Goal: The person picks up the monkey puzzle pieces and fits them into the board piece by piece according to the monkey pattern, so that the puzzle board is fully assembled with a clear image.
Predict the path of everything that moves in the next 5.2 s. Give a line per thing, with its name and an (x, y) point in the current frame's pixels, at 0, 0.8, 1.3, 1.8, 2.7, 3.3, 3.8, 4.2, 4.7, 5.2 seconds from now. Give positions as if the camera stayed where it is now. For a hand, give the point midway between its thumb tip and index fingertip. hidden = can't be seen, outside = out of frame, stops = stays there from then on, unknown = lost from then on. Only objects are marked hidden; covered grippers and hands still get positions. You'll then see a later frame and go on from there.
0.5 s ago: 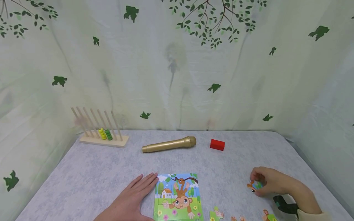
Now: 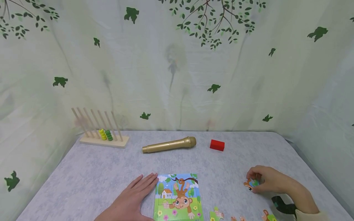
puzzle piece with monkey eye and blue sky: (252, 184) (250, 183) (248, 181) (249, 183) (244, 180) (236, 176) (223, 177) (214, 179) (202, 184) (195, 190)
right hand: (245, 185) (243, 184) (242, 182) (244, 184) (239, 181) (230, 178) (218, 179) (209, 181) (199, 186) (192, 191)

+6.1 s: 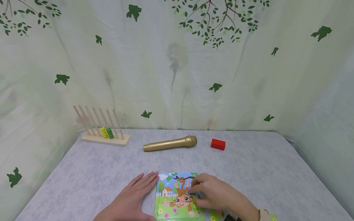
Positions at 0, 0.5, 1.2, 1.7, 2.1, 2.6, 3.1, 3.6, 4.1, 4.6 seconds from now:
right hand: (186, 197) (185, 198) (185, 197) (184, 197) (185, 197) (195, 194) (206, 192) (208, 200) (206, 211) (207, 216)

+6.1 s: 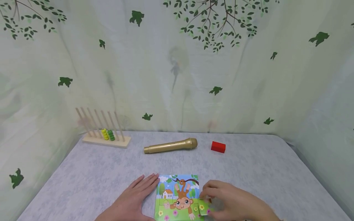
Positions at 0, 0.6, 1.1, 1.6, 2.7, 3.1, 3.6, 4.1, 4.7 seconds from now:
green puzzle piece with yellow flower: (206, 208) (195, 208) (184, 205) (173, 209) (165, 213) stops
right hand: (199, 208) (187, 206) (179, 204) (170, 208) (161, 213) (161, 214) (160, 214) (160, 215) (163, 214)

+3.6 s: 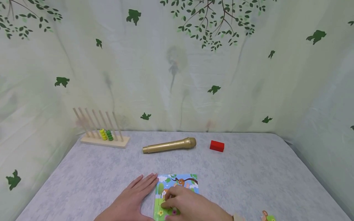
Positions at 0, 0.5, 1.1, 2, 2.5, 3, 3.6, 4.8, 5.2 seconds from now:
right hand: (159, 214) (159, 214) (162, 214) (164, 211) (167, 211) (181, 206) (195, 203) (217, 205) (220, 208)

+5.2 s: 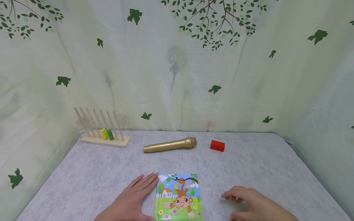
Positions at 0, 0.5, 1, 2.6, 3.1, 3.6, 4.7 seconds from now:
green puzzle piece with pink flower: (237, 219) (237, 219) (237, 219) (232, 213) (221, 208) (211, 205) (195, 206)
right hand: (220, 208) (223, 215) (227, 218) (222, 216) (212, 209) (202, 206) (187, 207)

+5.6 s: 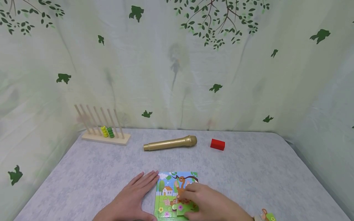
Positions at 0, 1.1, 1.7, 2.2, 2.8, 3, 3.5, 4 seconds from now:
right hand: (177, 207) (170, 211) (173, 209) (186, 205) (200, 204) (205, 204) (217, 204) (225, 204)

